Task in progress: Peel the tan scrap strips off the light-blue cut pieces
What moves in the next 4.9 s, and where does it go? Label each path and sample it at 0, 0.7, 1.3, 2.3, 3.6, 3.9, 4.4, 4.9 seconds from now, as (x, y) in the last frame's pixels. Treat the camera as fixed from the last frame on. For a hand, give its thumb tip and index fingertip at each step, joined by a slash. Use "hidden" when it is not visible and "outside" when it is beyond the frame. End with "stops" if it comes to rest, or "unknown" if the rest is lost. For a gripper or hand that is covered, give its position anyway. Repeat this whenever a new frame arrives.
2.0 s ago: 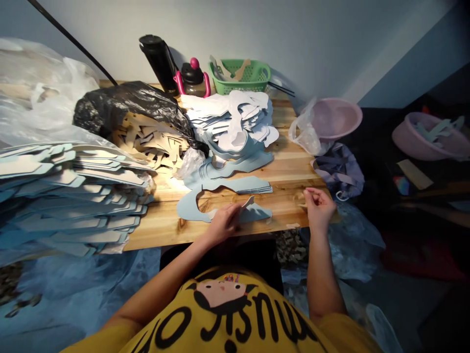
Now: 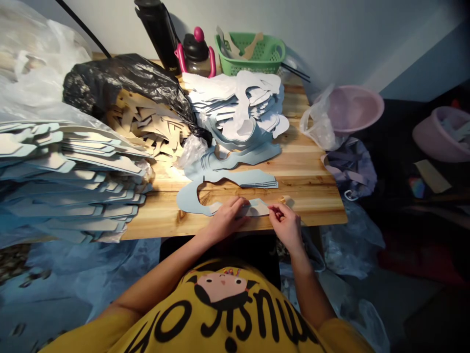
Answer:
tan adhesive strip: (251, 209) (244, 211) (241, 213) (236, 244) (244, 214) stops
curled tan backing paper: (285, 202) (286, 205) (295, 218) stops
left hand: (247, 216)/(249, 208) (238, 234)/(246, 228) (211, 214)/(212, 211) (216, 220)/(219, 214) (220, 207)/(214, 216) stops
right hand: (273, 211)/(269, 211) (273, 211)/(271, 204) (269, 215)/(268, 216) (262, 248)/(265, 250) (274, 210)/(269, 210) (274, 210)/(268, 210) (280, 209)/(276, 205) (268, 209)/(258, 203)

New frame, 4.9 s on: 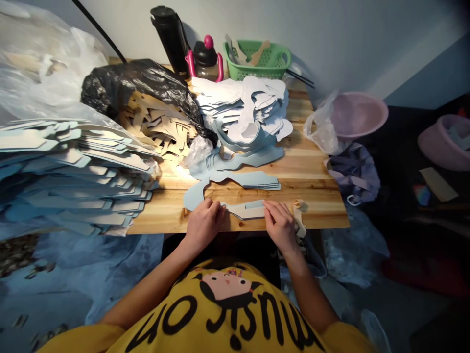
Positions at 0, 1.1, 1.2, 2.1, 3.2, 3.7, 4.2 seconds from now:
light-blue curved cut piece: (193, 199) (193, 199) (193, 199) outside hidden hidden hidden
light-blue curved cut piece: hidden hidden hidden hidden (221, 182) (217, 191) (215, 198)
thin stack of light-blue cut pieces: (239, 179) (239, 179) (239, 179) (239, 179) (228, 180) (223, 188) (226, 189)
tan adhesive strip: (246, 212) (229, 210) (227, 208) outside hidden hidden hidden
tan adhesive strip: hidden hidden hidden hidden hidden (179, 173) (221, 213)
left hand: (223, 207)/(218, 215) (217, 211)/(216, 206) (220, 214)/(217, 206) outside (179, 121)/(183, 124) (192, 178)/(189, 169) (215, 211)/(223, 197)
right hand: (269, 210)/(260, 203) (239, 214)/(233, 205) (233, 213)/(230, 203) (236, 200)/(238, 191) (240, 191)/(239, 178) (226, 218)/(220, 203) (225, 220)/(226, 222)

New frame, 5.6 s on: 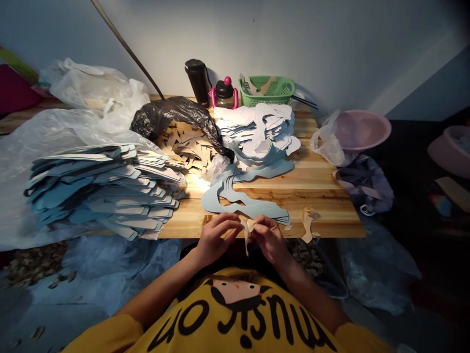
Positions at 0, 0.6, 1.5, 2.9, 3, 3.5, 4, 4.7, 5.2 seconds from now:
tan adhesive strip: (245, 225) (249, 214) (256, 213) (265, 213) (266, 213) (271, 208) (260, 199) (263, 203) (269, 207)
curled tan backing paper: (308, 225) (308, 225) (308, 225) (308, 225) (308, 225) (308, 225) (308, 225) (308, 225) (311, 215)
left hand: (238, 229)/(242, 229) (229, 209)/(226, 210) (235, 207)/(232, 212) (258, 219)/(262, 212) (257, 217)/(262, 212) (257, 213)/(263, 208) (254, 210)/(261, 203) (254, 211)/(265, 199) (259, 215)/(265, 201)
right hand: (256, 225)/(256, 230) (276, 227)/(279, 219) (278, 208)/(283, 214) (276, 212)/(279, 212) (276, 220)/(276, 213) (293, 201)/(296, 207) (299, 191)/(300, 192) (270, 200)/(266, 199) (295, 211)/(303, 213)

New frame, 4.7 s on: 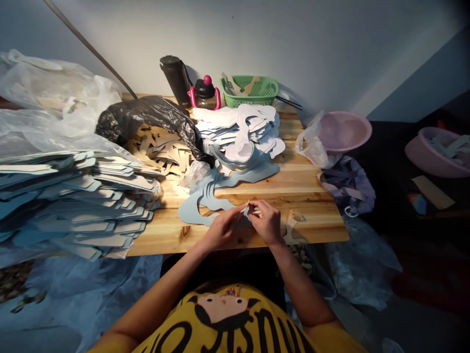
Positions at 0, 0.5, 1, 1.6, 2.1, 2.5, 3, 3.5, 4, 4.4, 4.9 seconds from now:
light-blue curved cut piece: (206, 221) (206, 221) (206, 221) (206, 221) (206, 221) (217, 219) outside hidden hidden hidden hidden
thin stack of light-blue cut pieces: (225, 205) (225, 205) (225, 205) (225, 205) (225, 205) (225, 205) (225, 205) (225, 205) (225, 208) (220, 224) (221, 222)
tan adhesive strip: (245, 211) (251, 215) (252, 217) (254, 217) (248, 214) (253, 227) outside hidden hidden hidden hidden
tan adhesive strip: hidden hidden hidden hidden hidden hidden hidden hidden hidden (177, 163) (208, 218)
curled tan backing paper: (291, 226) (289, 228) (280, 220) (275, 223) (291, 221) (281, 241) hidden hidden hidden hidden hidden
left hand: (235, 220)/(247, 207) (241, 224)/(247, 209) (243, 225)/(247, 219) (242, 227)/(250, 221) (244, 226)/(249, 221) (238, 235)/(246, 225) outside (159, 161)/(166, 161) (181, 157)/(183, 156) (173, 168)/(176, 169) (185, 233)/(197, 227)
right hand: (251, 208)/(248, 207) (278, 219)/(285, 221) (269, 217)/(276, 221) (272, 219)/(265, 215) (265, 223)/(249, 207) (279, 238)/(281, 226) unknown

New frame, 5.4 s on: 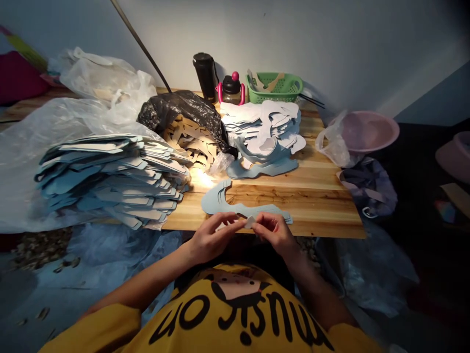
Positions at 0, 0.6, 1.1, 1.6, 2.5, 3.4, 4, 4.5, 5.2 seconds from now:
tan adhesive strip: (248, 223) (249, 224) (260, 218) (260, 214) (259, 215) (265, 215) (275, 215) (273, 207) (267, 199)
left hand: (232, 228)/(246, 221) (235, 227)/(238, 230) (242, 209)/(235, 213) (238, 207)/(236, 209) (238, 209)/(237, 211) (254, 216)/(256, 211) (268, 219)/(268, 213) (265, 214)/(269, 208) (262, 208)/(265, 209)
right hand: (251, 224)/(256, 232) (273, 221)/(278, 226) (289, 225)/(293, 227) (284, 212)/(288, 220) (282, 211)/(289, 219) (281, 211)/(288, 219) (286, 213)/(287, 217) (282, 203)/(284, 209) (272, 202)/(273, 198)

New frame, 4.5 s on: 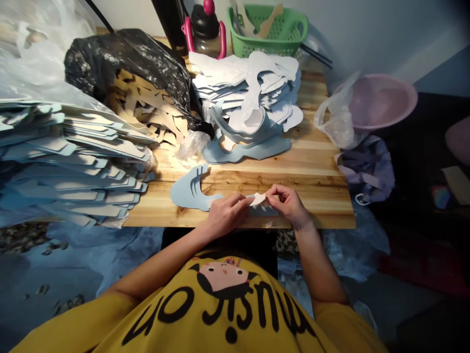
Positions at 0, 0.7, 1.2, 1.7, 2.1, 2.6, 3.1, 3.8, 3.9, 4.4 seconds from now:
tan adhesive strip: (256, 200) (248, 190) (250, 194) (249, 191) (245, 190) (251, 197) (258, 204) stops
tan backing paper strip: hidden (263, 196) (257, 205) (256, 203) (255, 204) (278, 209) hidden hidden hidden hidden
left hand: (246, 207)/(252, 199) (243, 201)/(247, 201) (242, 199)/(249, 190) (242, 199)/(249, 192) (242, 199)/(247, 198) (244, 203)/(250, 194) (250, 211)/(250, 201) (250, 211)/(249, 207) stops
right hand: (266, 197)/(268, 202) (253, 196)/(256, 190) (257, 194)/(261, 199) (258, 192)/(262, 200) (255, 194)/(259, 188) (279, 200)/(276, 201) (271, 202)/(271, 207) (269, 199)/(269, 204) (269, 199)/(269, 204) (277, 211)/(272, 200)

